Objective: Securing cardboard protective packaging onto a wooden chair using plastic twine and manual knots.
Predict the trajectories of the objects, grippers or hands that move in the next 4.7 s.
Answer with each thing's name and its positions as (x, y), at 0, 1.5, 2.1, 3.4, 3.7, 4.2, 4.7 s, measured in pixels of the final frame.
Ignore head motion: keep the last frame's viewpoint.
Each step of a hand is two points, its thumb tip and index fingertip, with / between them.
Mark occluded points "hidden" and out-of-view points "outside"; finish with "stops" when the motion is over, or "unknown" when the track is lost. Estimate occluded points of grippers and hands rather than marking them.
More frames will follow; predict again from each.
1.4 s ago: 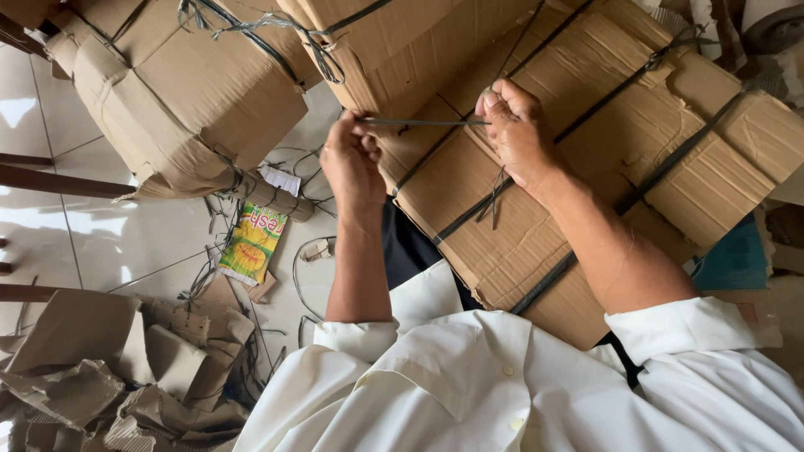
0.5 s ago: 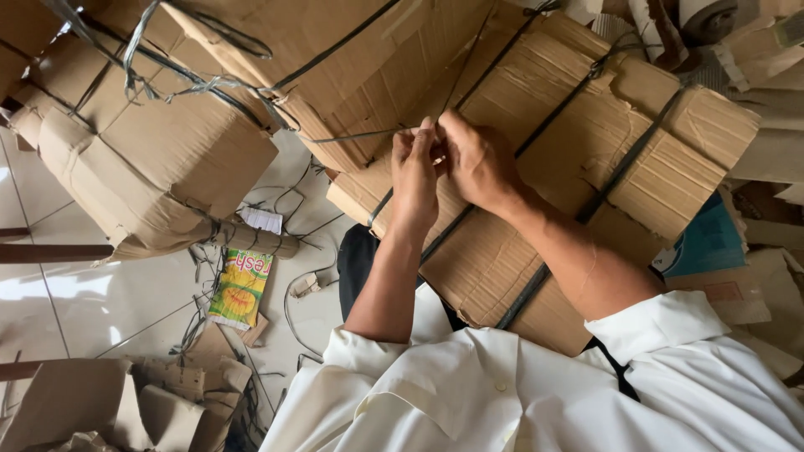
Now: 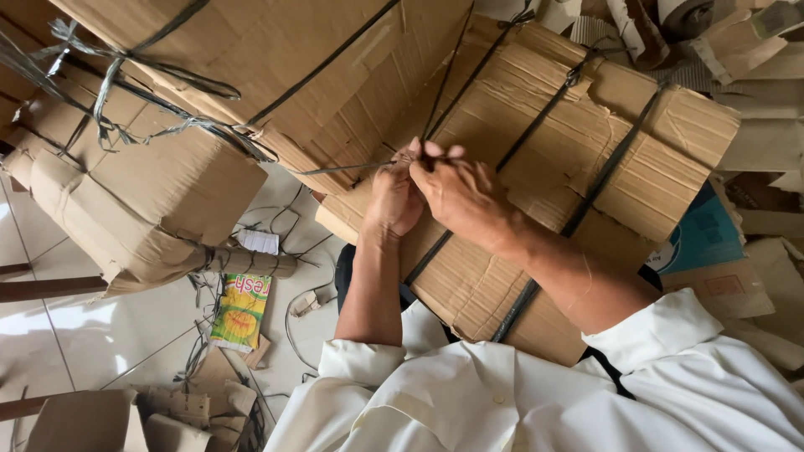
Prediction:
dark gray plastic twine: (412, 157) (434, 164) (389, 148) (356, 176) (349, 161) (328, 152) (315, 164)
left hand: (420, 134)/(437, 145) (440, 149)/(436, 151) (415, 185)/(420, 169) (331, 166)/(340, 188) (333, 169)/(349, 186) (327, 170)/(343, 175) (313, 173)/(325, 181)
right hand: (435, 182)/(420, 167) (460, 40)/(459, 20) (395, 138)/(400, 164) (401, 173)/(400, 180) (370, 139)/(376, 151) (381, 106)/(361, 102) (333, 136)/(345, 145)

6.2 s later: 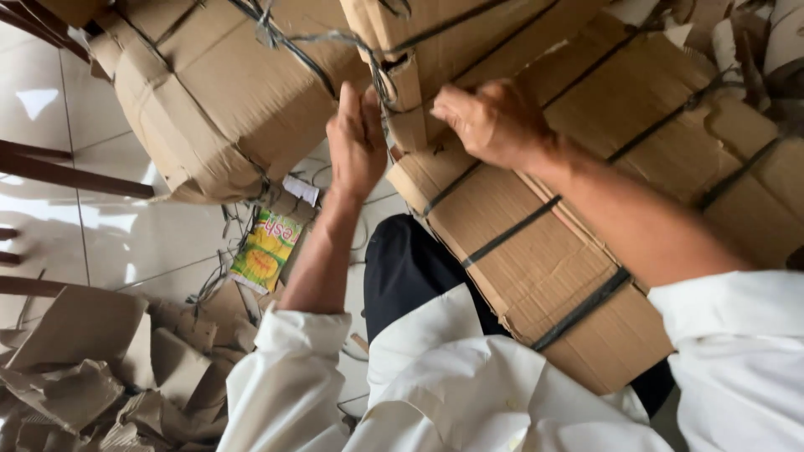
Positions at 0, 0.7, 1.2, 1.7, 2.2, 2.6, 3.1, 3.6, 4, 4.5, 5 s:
left hand: (371, 96)/(365, 112) (399, 129)/(409, 139) (401, 122)/(403, 143) (394, 127)/(406, 142) (393, 126)/(403, 144) (397, 130)/(397, 145) (388, 122)/(385, 145) (391, 121)/(400, 142) (381, 120)/(386, 127) (394, 123)/(394, 115) (396, 130)/(399, 123)
right hand: (439, 106)/(452, 116) (442, 157)/(415, 130) (436, 174)/(431, 175) (439, 174)/(433, 171) (440, 170)/(418, 160) (439, 172)/(420, 173) (442, 159)/(413, 158) (429, 154)/(409, 154) (443, 121)/(427, 111) (424, 121)/(404, 108) (413, 120)/(406, 111)

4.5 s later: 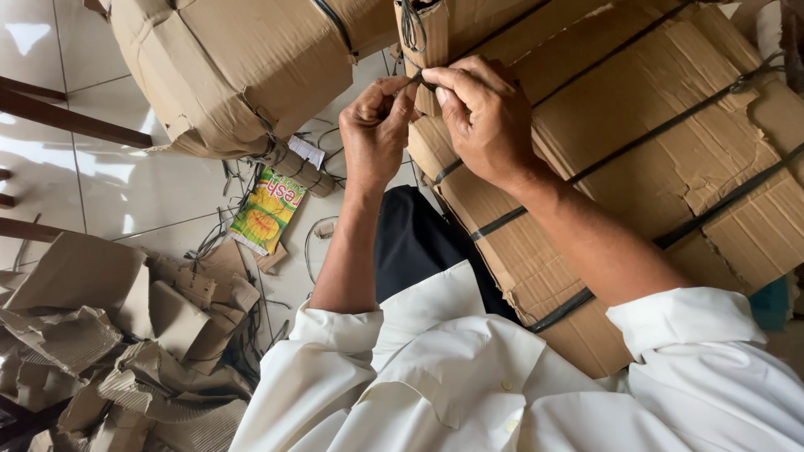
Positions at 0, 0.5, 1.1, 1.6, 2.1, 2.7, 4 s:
dark gray plastic twine: (418, 78) (420, 85) (423, 87) (418, 85) (416, 80) (431, 78) (426, 63)
left hand: (414, 92)/(413, 84) (415, 100)/(419, 92) (414, 105)/(418, 97) (410, 97)/(415, 91) (403, 100)/(412, 99) (408, 84)/(412, 105) (412, 61)/(403, 71)
right hand: (447, 92)/(427, 76) (435, 90)/(429, 79) (435, 81)/(431, 84) (440, 87)/(427, 81) (418, 120)/(419, 112) (475, 124)/(489, 105) (453, 92)/(439, 81)

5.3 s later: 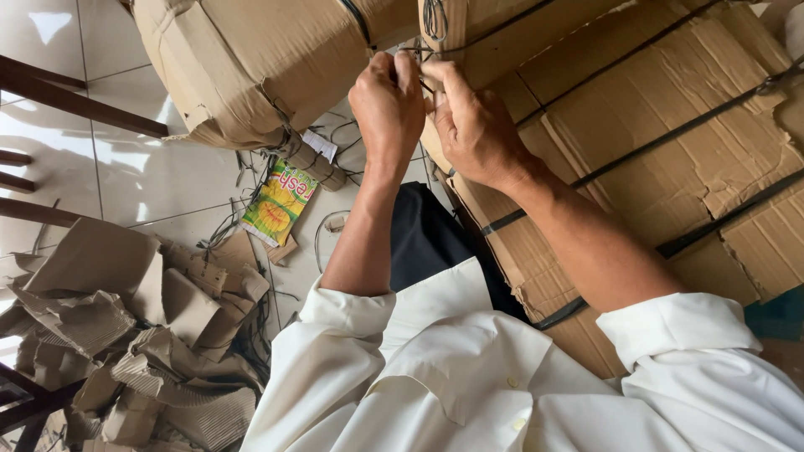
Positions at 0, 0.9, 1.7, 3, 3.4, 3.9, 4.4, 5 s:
dark gray plastic twine: (425, 54) (430, 61) (431, 60) (455, 78) (461, 69) (459, 67) (455, 68) (456, 73)
left hand: (400, 58)/(405, 89) (413, 60)/(424, 86) (414, 59)/(417, 77) (451, 93)/(456, 71) (459, 88)/(465, 78) (458, 76)/(464, 94) (450, 74)/(450, 103) (451, 90)/(448, 104)
right hand: (443, 100)/(428, 67) (451, 105)/(432, 87) (452, 99)/(443, 107) (474, 123)/(459, 125) (483, 136)/(463, 144) (484, 137)/(483, 148) (489, 132)/(463, 142) (492, 53)/(491, 58)

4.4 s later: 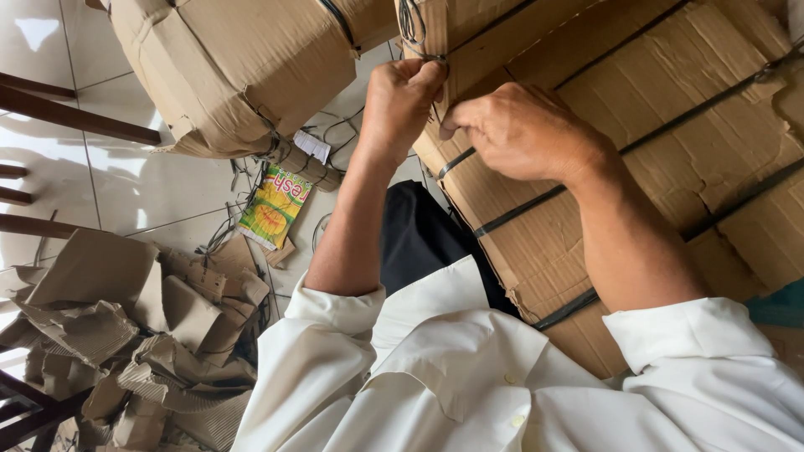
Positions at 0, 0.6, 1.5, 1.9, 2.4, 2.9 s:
left hand: (436, 69)/(437, 99) (438, 85)/(436, 99) (432, 82)/(440, 80) (430, 75)/(441, 89) (425, 75)/(435, 86) (427, 67)/(413, 56)
right hand: (477, 126)/(452, 137) (477, 46)/(476, 51) (447, 77)/(453, 101) (449, 88)/(435, 64) (449, 68)/(450, 76) (459, 67)/(463, 76)

